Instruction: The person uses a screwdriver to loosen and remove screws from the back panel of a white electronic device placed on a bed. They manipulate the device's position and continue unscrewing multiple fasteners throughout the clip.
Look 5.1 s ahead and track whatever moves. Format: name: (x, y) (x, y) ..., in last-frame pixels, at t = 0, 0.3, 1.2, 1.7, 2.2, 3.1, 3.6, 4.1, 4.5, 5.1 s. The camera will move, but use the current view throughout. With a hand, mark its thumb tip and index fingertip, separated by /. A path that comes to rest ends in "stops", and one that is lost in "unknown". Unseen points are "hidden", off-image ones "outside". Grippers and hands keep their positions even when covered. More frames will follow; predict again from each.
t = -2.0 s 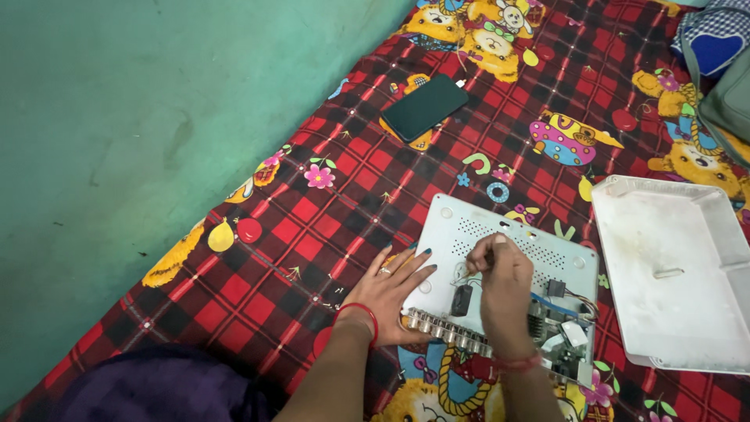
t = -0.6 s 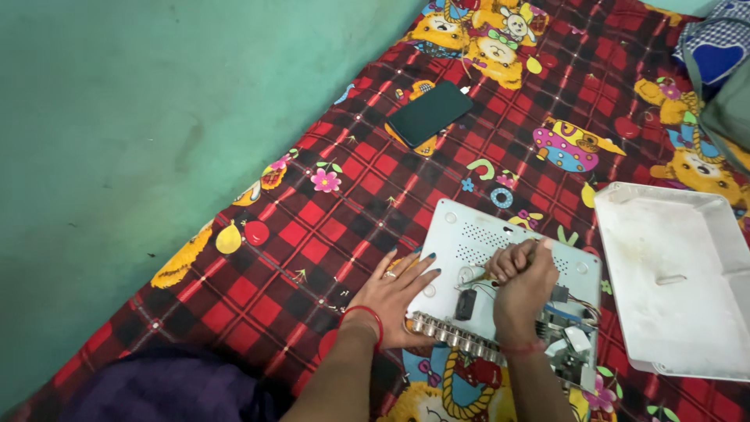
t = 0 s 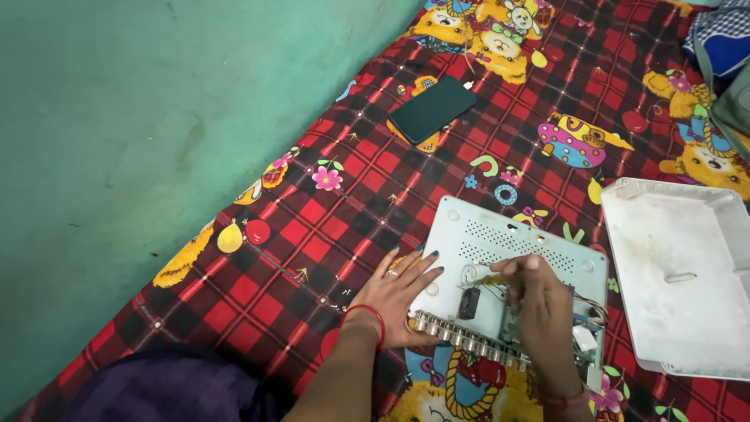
yellow-handled screwdriver: (496, 279) (498, 278) (502, 273) (499, 273) (498, 274) (488, 271) (483, 272) (481, 275) (484, 274) (503, 279)
right hand: (537, 258)/(508, 275) (534, 260)/(507, 266) (527, 260)/(520, 253) (522, 262)/(516, 254) (518, 263)/(513, 254) (492, 255)/(489, 258) (512, 249)/(510, 268) (520, 241)/(509, 268) (532, 240)/(525, 267) (559, 262)/(522, 270)

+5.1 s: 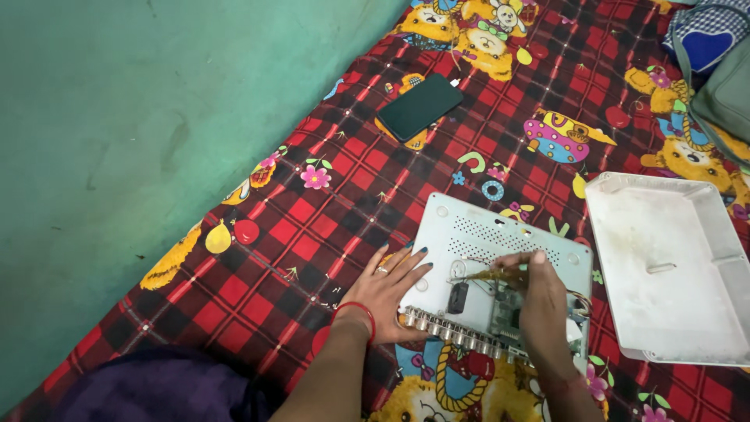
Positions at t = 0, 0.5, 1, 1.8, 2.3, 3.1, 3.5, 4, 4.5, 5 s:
yellow-handled screwdriver: (491, 274) (493, 271) (480, 272) (483, 269) (484, 270) (485, 264) (487, 265) (485, 268) (481, 265) (473, 284)
right hand: (545, 256)/(510, 265) (515, 255)/(524, 258) (497, 261)/(496, 249) (498, 257)/(510, 257) (499, 258)/(512, 258) (493, 264)/(509, 247) (498, 263)/(512, 249) (495, 263)/(513, 251) (494, 264)/(498, 245) (487, 279)/(483, 257)

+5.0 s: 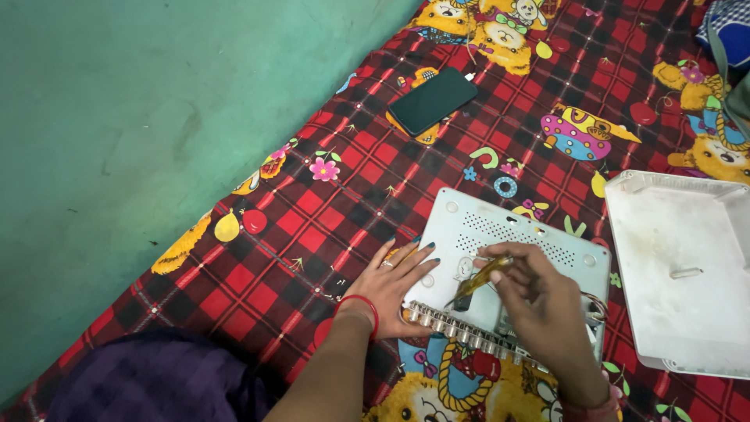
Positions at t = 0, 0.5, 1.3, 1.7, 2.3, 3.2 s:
yellow-handled screwdriver: (479, 279) (476, 284) (478, 295) stops
right hand: (494, 274)/(491, 251) (485, 281)/(483, 259) (482, 296)/(494, 282) (481, 282)/(496, 275) stops

